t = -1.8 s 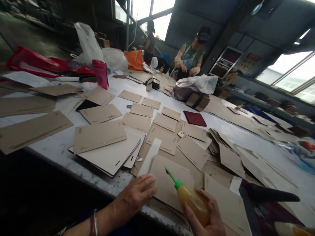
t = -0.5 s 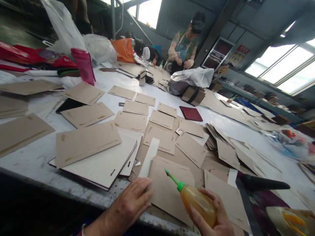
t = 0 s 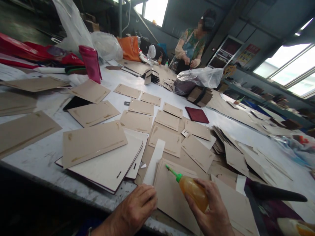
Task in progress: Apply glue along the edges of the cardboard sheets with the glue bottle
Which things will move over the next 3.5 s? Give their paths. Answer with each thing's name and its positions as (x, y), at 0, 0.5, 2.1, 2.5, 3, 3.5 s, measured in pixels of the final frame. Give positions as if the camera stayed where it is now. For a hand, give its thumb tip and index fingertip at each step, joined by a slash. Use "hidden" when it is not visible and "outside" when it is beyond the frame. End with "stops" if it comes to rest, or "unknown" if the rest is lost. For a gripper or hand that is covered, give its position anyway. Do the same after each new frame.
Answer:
glue bottle with green nozzle: (192, 191) (193, 191) outside outside outside outside
right hand: (191, 192)/(194, 182) (191, 192)/(193, 183) outside/(244, 231) outside outside outside

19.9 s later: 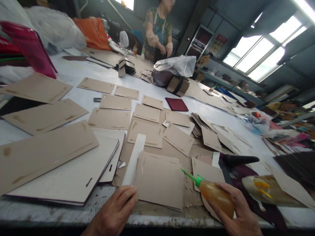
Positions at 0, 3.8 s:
glue bottle with green nozzle: (216, 197) (209, 168)
left hand: (125, 202)/(140, 198) (135, 199)/(138, 184)
right hand: (214, 197)/(217, 186) (208, 169)/(215, 163)

